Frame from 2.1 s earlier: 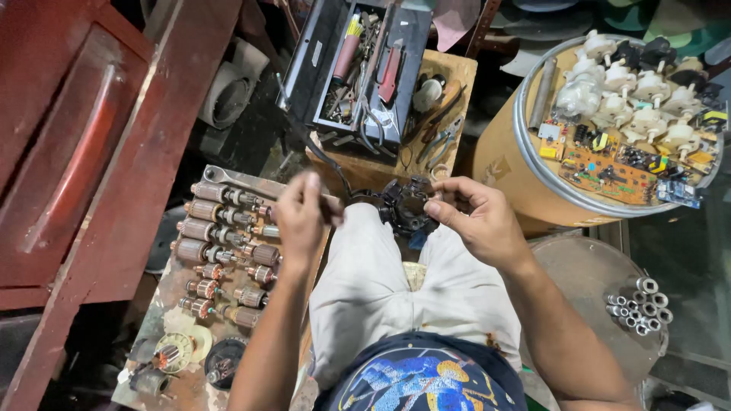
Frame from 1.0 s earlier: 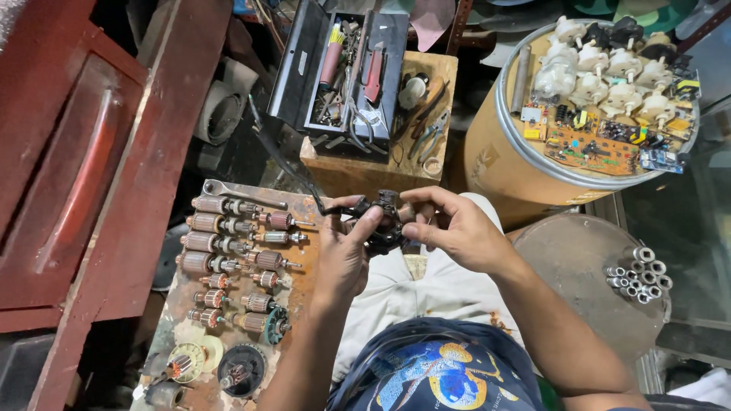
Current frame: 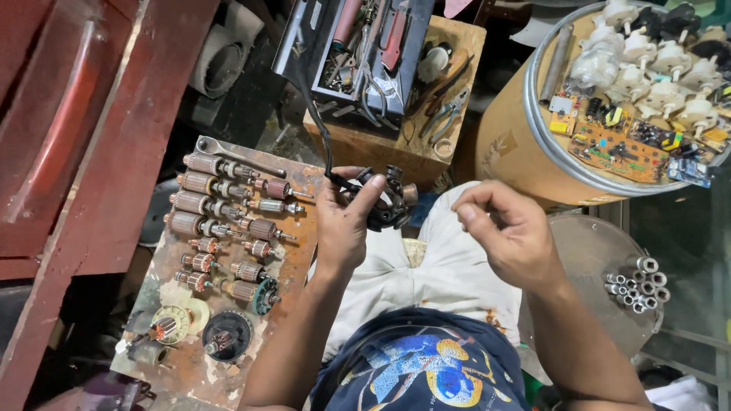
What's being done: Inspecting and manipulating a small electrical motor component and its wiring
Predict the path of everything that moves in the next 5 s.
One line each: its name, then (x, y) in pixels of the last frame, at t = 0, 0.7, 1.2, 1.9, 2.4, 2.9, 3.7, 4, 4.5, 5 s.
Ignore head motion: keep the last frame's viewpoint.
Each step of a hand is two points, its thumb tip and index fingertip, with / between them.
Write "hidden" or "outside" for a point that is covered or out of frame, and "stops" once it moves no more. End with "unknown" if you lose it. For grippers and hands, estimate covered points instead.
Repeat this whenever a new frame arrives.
black motor stator with copper coils and cable: (382, 200) (389, 208) (384, 202) (381, 207) (383, 207) (385, 207) (385, 225) (388, 224) (387, 199) (393, 201)
left hand: (378, 179)/(362, 172) (383, 187)/(366, 178) (374, 181)/(359, 175) (367, 182)/(360, 179) (368, 180)/(364, 178) (365, 176)/(377, 184) (367, 191)/(404, 185) (372, 196)/(394, 182) (386, 186)/(367, 173) (396, 195)/(369, 177)
right hand: (462, 210)/(454, 211) (435, 214)/(426, 211) (440, 248)/(433, 249) (465, 182)/(448, 153) (427, 212)/(420, 209) (415, 210)/(410, 207) (405, 240)/(394, 243) (416, 230)/(411, 227) (435, 207)/(433, 201) (432, 202)/(427, 186)

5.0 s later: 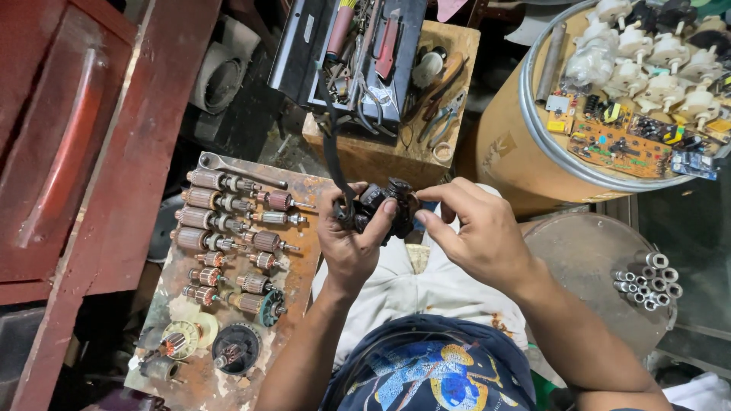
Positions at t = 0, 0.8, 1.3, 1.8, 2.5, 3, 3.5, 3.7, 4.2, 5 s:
black motor stator with copper coils and cable: (385, 209) (376, 205) (385, 213) (374, 206) (364, 198) (382, 217) (361, 196) (368, 204) (376, 207) (382, 220)
left hand: (388, 203)/(361, 186) (359, 182)/(347, 180) (378, 190)/(367, 185) (361, 185)/(349, 183) (356, 176)/(343, 176) (382, 197)/(366, 189) (351, 174)/(337, 173) (353, 180)/(344, 178) (371, 185)/(357, 179) (374, 199)/(362, 186)
right hand: (423, 208)/(417, 193) (427, 209)/(423, 206) (432, 216)/(422, 197) (425, 235)/(423, 234) (443, 249)/(437, 260) (466, 141)/(460, 143) (435, 238)/(428, 241) (430, 205)/(426, 204) (449, 188)/(443, 184) (428, 215)/(417, 207)

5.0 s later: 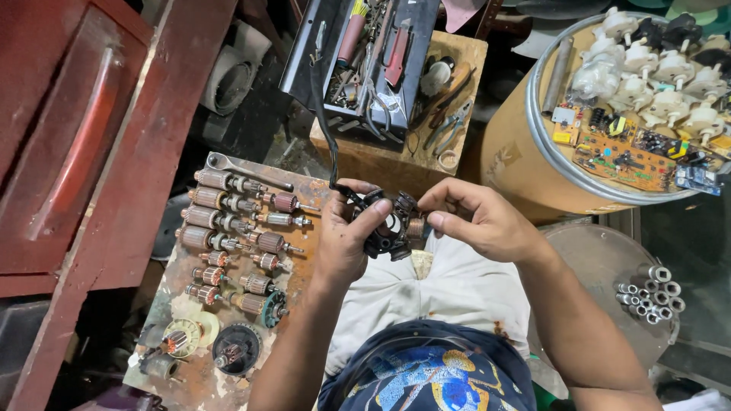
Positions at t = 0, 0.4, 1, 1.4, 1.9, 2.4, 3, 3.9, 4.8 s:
black motor stator with copper coils and cable: (389, 224) (391, 232) (389, 226) (378, 215) (357, 197) (381, 210) (386, 212) (379, 211) (381, 207)
left hand: (382, 203)/(371, 190) (391, 220)/(378, 198) (395, 215)/(379, 195) (368, 192)/(359, 186) (350, 180)/(337, 174) (369, 188)/(356, 183) (379, 192)/(365, 184) (364, 194)/(353, 187) (366, 193)/(352, 188)
right hand: (436, 219)/(424, 212) (432, 234)/(432, 241) (443, 219)/(437, 231) (442, 228)/(445, 231) (481, 245)/(477, 258) (424, 236)/(414, 193) (435, 237)/(429, 235) (429, 243)/(411, 208) (417, 215)/(408, 213)

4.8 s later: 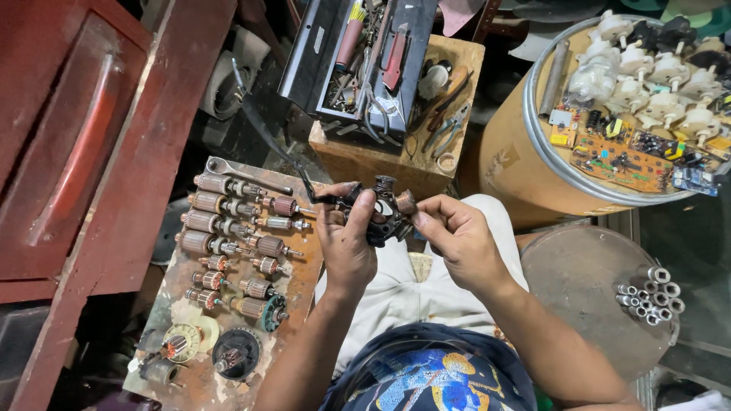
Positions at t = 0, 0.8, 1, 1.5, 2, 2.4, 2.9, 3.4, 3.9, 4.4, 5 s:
black motor stator with copper coils and cable: (380, 210) (374, 207) (372, 208) (381, 211) (390, 222) (372, 205) (388, 222) (379, 210) (382, 210) (390, 225) (384, 215)
left hand: (365, 196)/(351, 191) (362, 187)/(350, 182) (354, 187)/(347, 184) (376, 191)/(363, 186) (387, 203)/(373, 195) (361, 185)/(346, 182) (384, 198)/(370, 192) (367, 189)/(354, 185) (375, 191)/(360, 186) (391, 206)/(374, 198) (372, 193)/(361, 188)
right hand: (416, 218)/(407, 215) (441, 241)/(432, 245) (437, 222)/(428, 225) (450, 212)/(443, 216) (449, 177)/(440, 180) (446, 239)/(440, 243) (450, 172)/(440, 174) (436, 226)/(429, 230) (477, 214)/(467, 219) (457, 165)/(447, 168) (438, 200)/(431, 203)

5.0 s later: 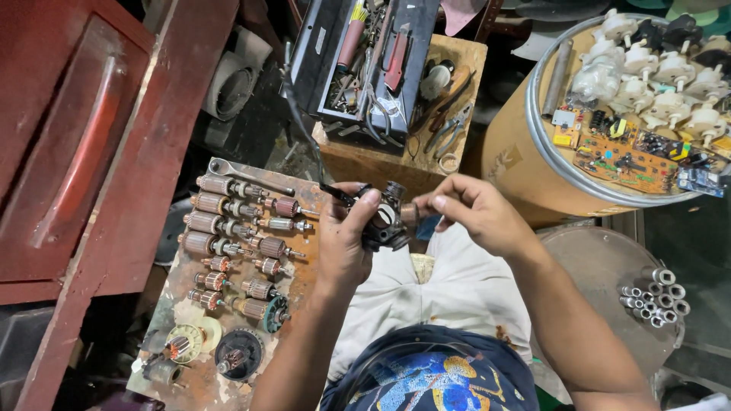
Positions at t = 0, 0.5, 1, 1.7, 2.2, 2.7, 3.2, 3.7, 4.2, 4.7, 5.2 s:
black motor stator with copper coils and cable: (384, 216) (373, 203) (388, 223) (390, 222) (383, 220) (368, 205) (389, 223) (385, 223) (370, 203) (390, 222) (387, 222)
left hand: (371, 193)/(361, 188) (367, 183)/(352, 179) (391, 208)/(372, 196) (392, 206)/(373, 196) (372, 197)/(362, 192) (356, 186)/(344, 184) (391, 205)/(376, 196) (377, 199)/(367, 193) (357, 182)/(347, 181) (393, 206)/(378, 197) (382, 202)/(369, 195)
right hand: (438, 200)/(430, 203) (450, 253)/(444, 254) (469, 175)/(458, 178) (472, 171)/(463, 172) (440, 196)/(434, 198) (442, 254)/(436, 258) (474, 178)/(464, 180) (446, 192)/(439, 195) (444, 255)/(438, 261) (478, 191)/(467, 192) (449, 184)/(441, 185)

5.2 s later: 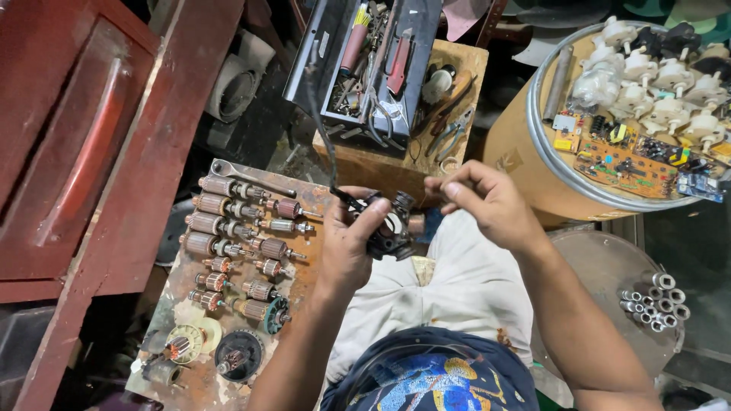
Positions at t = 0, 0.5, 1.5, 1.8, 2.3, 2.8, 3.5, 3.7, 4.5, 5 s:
black motor stator with copper coils and cable: (388, 224) (379, 207) (386, 209) (369, 205) (375, 209) (377, 208) (378, 209) (373, 205) (382, 206) (374, 205)
left hand: (384, 204)/(371, 197) (367, 186)/(356, 183) (375, 196)/(357, 189) (361, 192)/(342, 185) (368, 193)/(350, 186) (368, 193)/(350, 186) (369, 191)/(351, 186) (365, 191)/(348, 185) (375, 192)/(353, 182) (361, 188)/(347, 181)
right hand: (450, 186)/(443, 187) (450, 261)/(445, 266) (458, 229)/(449, 231) (460, 219)/(460, 210) (444, 214)/(461, 211) (441, 221)/(445, 218) (438, 225)/(439, 183) (458, 200)/(466, 149) (429, 220)/(425, 216) (431, 232)/(416, 225)

